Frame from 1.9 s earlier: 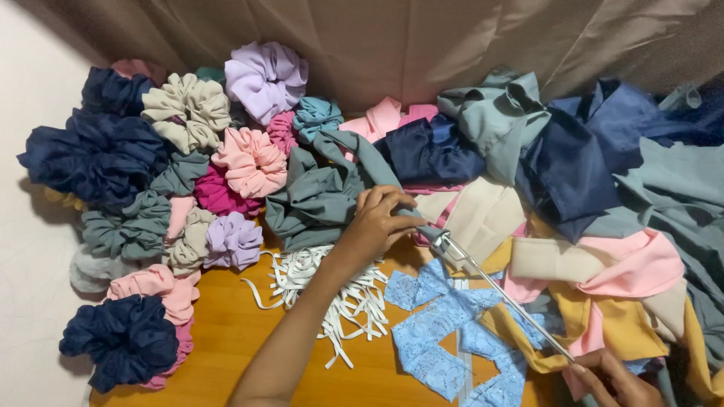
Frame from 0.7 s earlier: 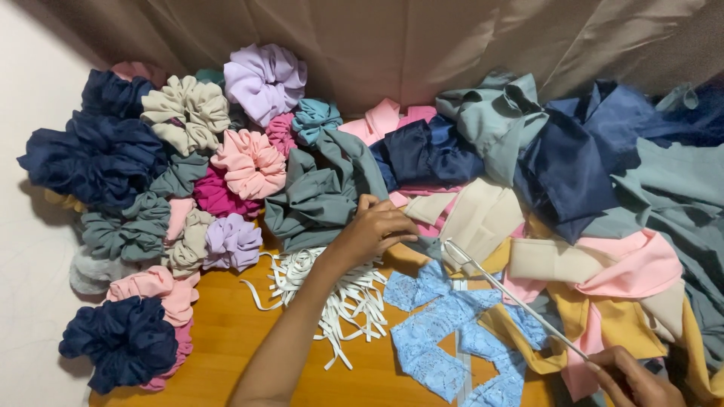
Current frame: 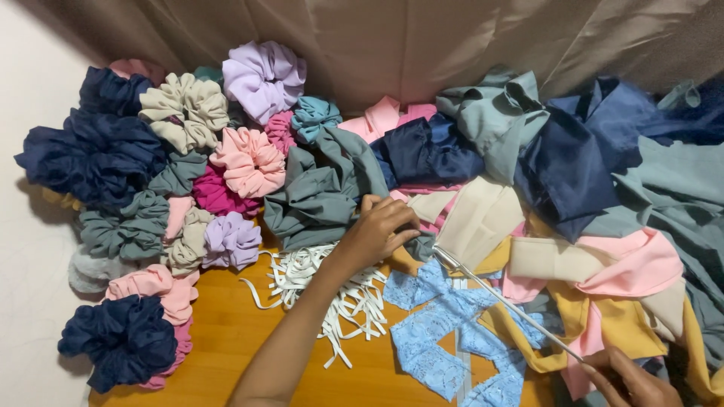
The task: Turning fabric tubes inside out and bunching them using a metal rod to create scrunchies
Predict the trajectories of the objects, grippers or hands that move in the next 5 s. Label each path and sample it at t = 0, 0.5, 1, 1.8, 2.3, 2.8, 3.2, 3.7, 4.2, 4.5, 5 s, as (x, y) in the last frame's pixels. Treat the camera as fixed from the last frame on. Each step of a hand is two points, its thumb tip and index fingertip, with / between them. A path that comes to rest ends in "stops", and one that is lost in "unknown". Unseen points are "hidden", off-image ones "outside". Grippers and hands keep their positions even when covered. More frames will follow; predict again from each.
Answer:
grey-green fabric tube: (334, 192) (334, 192) (333, 191) (341, 198) (347, 201) (345, 203) (358, 198) (359, 195) (358, 202) (366, 199) (376, 197)
white elastic strip: (505, 302) (507, 302) (507, 301) (511, 315) (522, 315) hidden hidden hidden hidden hidden hidden
left hand: (420, 236)/(416, 228) (416, 236)/(414, 231) (426, 248)/(429, 239) (473, 294)/(485, 280) (413, 238)/(425, 226) (497, 300)/(495, 299) (428, 257)/(440, 200) (502, 294)/(524, 278) (444, 242)/(447, 191) (455, 268)/(455, 256) (495, 317)/(538, 303)
right hand: (588, 369)/(592, 375) (592, 369)/(597, 376) (585, 364)/(589, 371) (553, 358)/(550, 352) (563, 352)/(558, 353) (517, 315)/(514, 318) (550, 323)/(550, 330) (519, 304)/(515, 289) (536, 319)/(521, 300) (529, 320)/(515, 302) (527, 311)/(535, 280)

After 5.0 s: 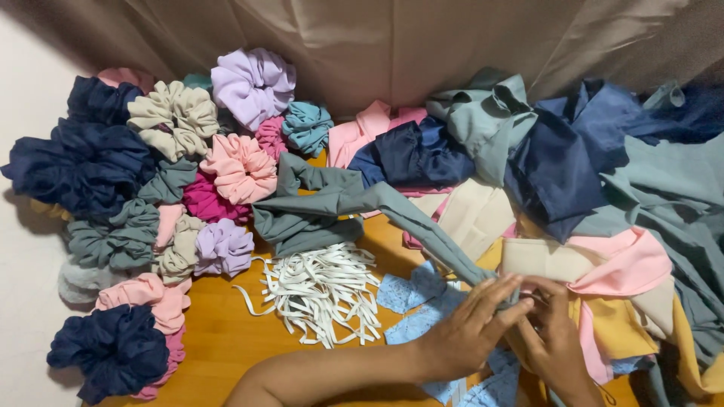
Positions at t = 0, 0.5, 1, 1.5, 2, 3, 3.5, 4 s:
grey-green fabric tube: (368, 201) (399, 206) (404, 241) (433, 267) (448, 284) (471, 292) (383, 234) (376, 227)
left hand: (487, 319)/(528, 303) (415, 242)/(424, 220) (380, 221)/(393, 217) (434, 292)/(449, 250) (434, 281)/(432, 276) (446, 278)/(464, 219) (488, 299)/(471, 286) (452, 284)/(438, 255)
right hand: (520, 312)/(527, 281) (542, 321)/(528, 296) (575, 333)/(555, 311) (578, 339)/(552, 314) (578, 342)/(549, 318) (542, 333)/(520, 308) (508, 307)/(496, 284) (503, 309)/(478, 276)

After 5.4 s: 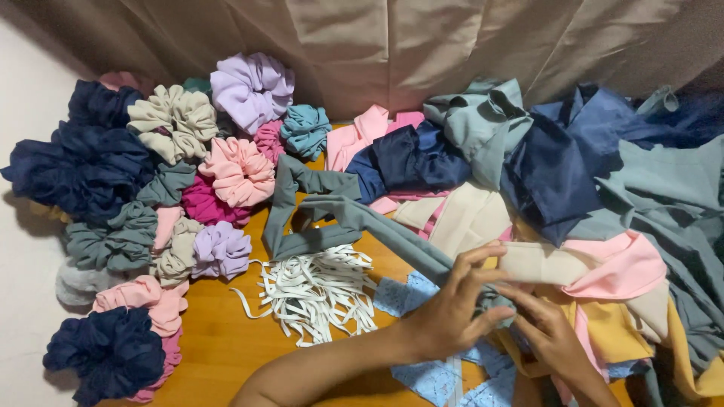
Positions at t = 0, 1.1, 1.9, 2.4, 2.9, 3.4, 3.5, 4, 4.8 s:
grey-green fabric tube: (385, 230) (389, 226) (394, 224) (410, 227) (448, 280) (403, 268) (411, 272) (459, 280) (462, 280)
left hand: (510, 312)/(508, 274) (500, 313)/(494, 277) (480, 279)/(488, 281) (416, 280)/(452, 263) (398, 252)/(404, 253) (456, 296)/(478, 278) (455, 319)/(495, 292) (398, 245)/(385, 240) (400, 243)/(393, 233)

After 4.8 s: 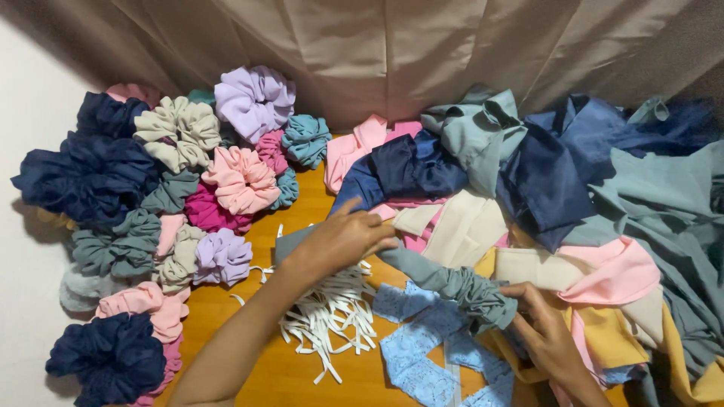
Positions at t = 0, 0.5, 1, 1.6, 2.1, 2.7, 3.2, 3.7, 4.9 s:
grey-green fabric tube: (458, 285) (471, 293) (461, 292) (462, 284) (462, 299) (454, 315) (450, 305) (458, 313) (455, 293)
left hand: (397, 248)/(391, 239) (441, 286)/(478, 264) (447, 276)/(444, 273) (394, 246)/(394, 236) (443, 281)/(436, 293) (425, 280)/(422, 297) (411, 269)/(405, 284) (443, 287)/(431, 299) (383, 228)/(383, 233)
right hand: (507, 310)/(495, 292) (506, 307)/(498, 292) (498, 310)/(487, 294) (513, 311)/(503, 293) (498, 324)/(486, 296) (493, 335)/(476, 313) (507, 350)/(491, 309) (513, 349)/(499, 332) (514, 323)/(501, 313)

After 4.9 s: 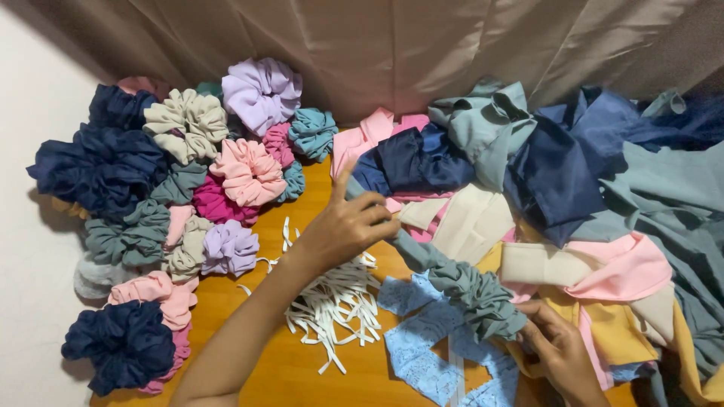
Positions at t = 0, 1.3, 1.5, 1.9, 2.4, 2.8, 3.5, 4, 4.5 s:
thin metal rod: hidden (346, 203) (365, 186) (376, 180) (372, 183) stops
white elastic strip: hidden (335, 195) (353, 176) (366, 168) (364, 174) (360, 180) (355, 179) (359, 177) (365, 182)
left hand: (392, 222)/(392, 227) (441, 274)/(429, 270) (462, 271)/(458, 262) (400, 233)/(405, 213) (350, 172)/(367, 170) (347, 173)/(357, 182) (358, 185)/(353, 180) (362, 181)/(357, 173) (364, 177)/(361, 172)

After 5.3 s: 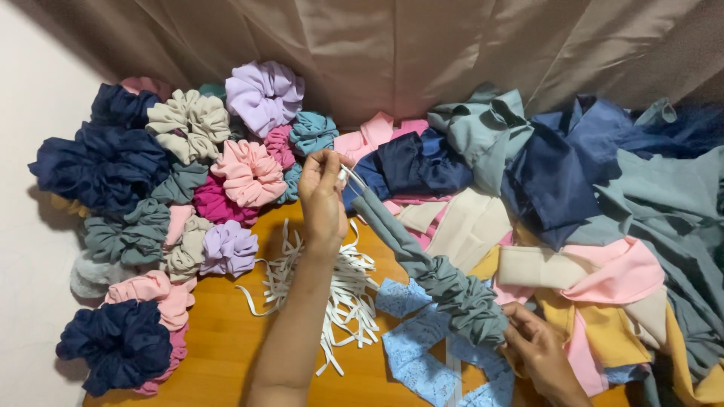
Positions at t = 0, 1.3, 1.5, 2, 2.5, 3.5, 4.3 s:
grey-green fabric tube: (447, 283) (458, 281) (456, 283) (453, 284) (461, 277) (476, 284) (467, 282)
thin metal rod: (356, 181) (372, 186) (373, 188) (372, 190) (383, 181) (410, 188) (397, 194)
white elastic strip: (347, 176) (365, 194) (365, 198) (365, 205) (374, 192) (415, 245) (401, 238)
left hand: (335, 153)/(335, 157) (355, 185)/(352, 185) (353, 189)/(351, 189) (352, 191)/(350, 192) (373, 198)/(366, 170) (412, 242)/(414, 240) (397, 235)/(400, 236)
right hand: (501, 326)/(497, 316) (512, 324)/(507, 310) (511, 323)/(506, 310) (507, 324)/(503, 313) (512, 321)/(508, 313) stops

